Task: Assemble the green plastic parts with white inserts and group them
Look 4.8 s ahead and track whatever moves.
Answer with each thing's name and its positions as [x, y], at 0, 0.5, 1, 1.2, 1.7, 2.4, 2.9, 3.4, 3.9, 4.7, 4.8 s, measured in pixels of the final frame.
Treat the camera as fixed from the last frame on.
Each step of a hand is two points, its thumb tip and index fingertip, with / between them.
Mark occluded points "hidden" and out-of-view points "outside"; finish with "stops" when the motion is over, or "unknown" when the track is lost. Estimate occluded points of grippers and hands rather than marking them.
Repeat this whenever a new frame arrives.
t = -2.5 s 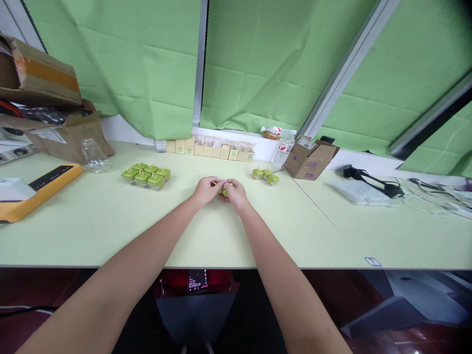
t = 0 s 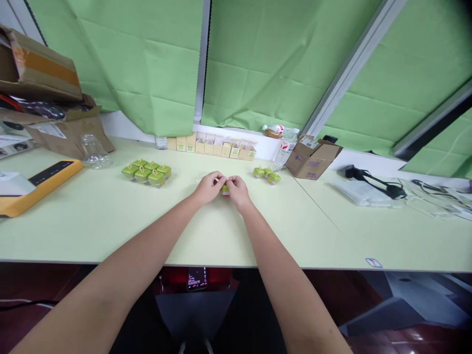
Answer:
green plastic lid: [225, 188] [229, 188] [231, 181] [227, 180] [225, 182] [235, 183] [237, 184] [240, 184] [241, 181] [229, 180] [228, 180]
white plastic insert: hidden [228, 193] hidden hidden hidden [231, 185] [235, 185] [237, 184] [243, 185] [231, 185] [231, 185]
left hand: [225, 179]/[224, 183] [213, 183]/[211, 173] [223, 193]/[222, 177] [225, 194]/[225, 181] [228, 192]/[229, 182] [231, 190]/[229, 179] [231, 188]/[229, 182] [235, 186]/[236, 182] [239, 190]/[239, 180] [235, 184]/[230, 181] [235, 183]/[229, 181]
right hand: [225, 180]/[227, 180] [231, 181]/[230, 182] [234, 174]/[233, 176] [232, 175]/[229, 176] [230, 176]/[227, 178] [240, 180]/[237, 182] [241, 181]/[238, 182] unknown

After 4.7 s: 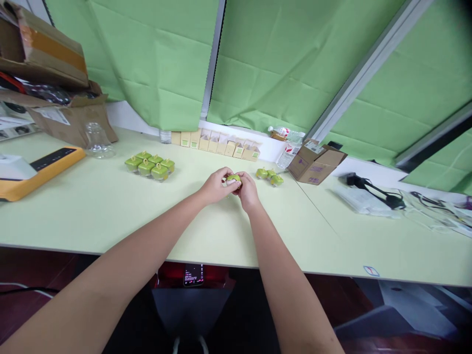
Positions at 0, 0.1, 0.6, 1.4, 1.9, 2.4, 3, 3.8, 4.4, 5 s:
green plastic lid: [233, 179] [232, 179] [241, 181] [222, 181] [234, 173] [227, 180] stops
left hand: [239, 183]/[234, 180] [239, 182]/[233, 180] [239, 183]/[237, 176] [218, 159]/[215, 157] [217, 155]/[223, 155] [226, 188]/[226, 185] [228, 193]/[227, 186] stops
right hand: [237, 180]/[236, 178] [236, 180]/[235, 178] [240, 177]/[238, 178] [223, 176]/[224, 178] [240, 173]/[239, 172] [234, 176]/[233, 177] [230, 178]/[228, 178] [232, 179]/[229, 178] stops

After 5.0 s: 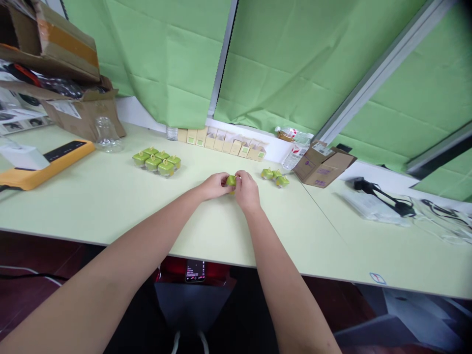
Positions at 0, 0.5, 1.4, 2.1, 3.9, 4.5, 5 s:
green plastic lid: [231, 181] [231, 181] [232, 181] [230, 183] [183, 167] stops
green plastic lid: [267, 173] [267, 173] [267, 173] [267, 173] [267, 173] [266, 173] [228, 181]
small clear plastic cup: hidden hidden [231, 188] hidden [183, 173] stops
small clear plastic cup: [266, 178] [266, 178] [266, 178] [266, 178] [266, 178] [247, 182] [228, 186]
right hand: [240, 178]/[234, 176] [239, 180]/[233, 175] [240, 178]/[232, 173] [237, 180]/[231, 178] [212, 157]/[208, 151] [262, 173]/[265, 167] [233, 177]/[233, 178]

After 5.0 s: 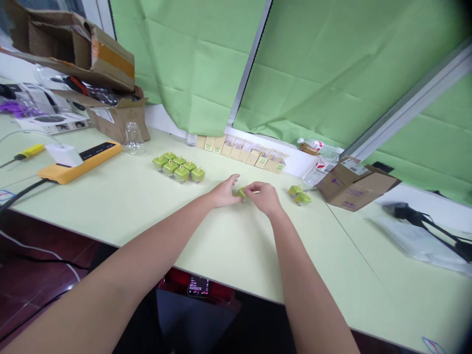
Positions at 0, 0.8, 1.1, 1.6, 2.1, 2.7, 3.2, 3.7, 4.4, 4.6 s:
green plastic lid: [243, 193] [265, 190] [243, 189] [248, 188] [249, 185] hidden hidden hidden [240, 197] [239, 193]
small clear plastic cup: [242, 199] [232, 185] [229, 183] [222, 178] stops
white plastic insert: hidden [261, 191] [247, 191] [244, 192] hidden hidden hidden hidden hidden [246, 197]
left hand: [244, 200]/[242, 177] [235, 191]/[233, 178] [238, 192]/[248, 174] [239, 195]/[254, 183] [242, 192]/[254, 180] [240, 194]/[253, 182] [242, 195]/[255, 185] [243, 194]/[255, 185] [242, 202]/[253, 187] [241, 199]/[250, 189]
right hand: [248, 190]/[248, 190] [269, 181]/[268, 184] [244, 183]/[246, 186] [242, 185]/[242, 187] [243, 185]/[243, 185] [241, 188]/[239, 189] [242, 190]/[240, 191] [242, 189]/[240, 192] [242, 190]/[242, 195] [246, 191]/[247, 199]

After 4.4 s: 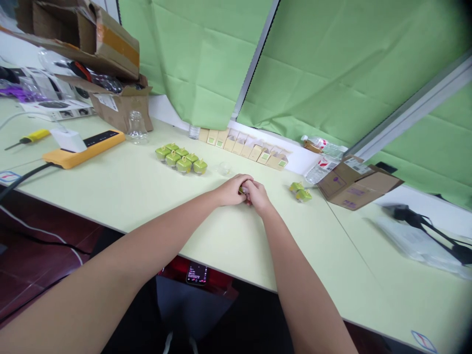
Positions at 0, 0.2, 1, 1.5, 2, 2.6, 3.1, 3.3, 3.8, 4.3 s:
green plastic lid: [241, 190] [241, 186] [239, 183] [238, 183] [237, 181] [244, 178] [247, 179] [245, 183] [246, 185] [244, 182]
left hand: [243, 195]/[254, 181] [242, 193]/[252, 182] [243, 191]/[241, 185] [240, 189]/[241, 183] [241, 187]/[240, 181] [244, 189]/[250, 172] [244, 190]/[252, 169] [245, 193]/[255, 177] [248, 195]/[253, 183] [250, 191]/[249, 180]
right hand: [244, 184]/[243, 189] [247, 184]/[248, 192] [250, 184]/[240, 186] [249, 181]/[250, 183] [248, 185]/[254, 182] [245, 180]/[244, 180] [246, 182]/[246, 181] [246, 186]/[245, 187] [248, 187]/[248, 190] [253, 181]/[252, 183]

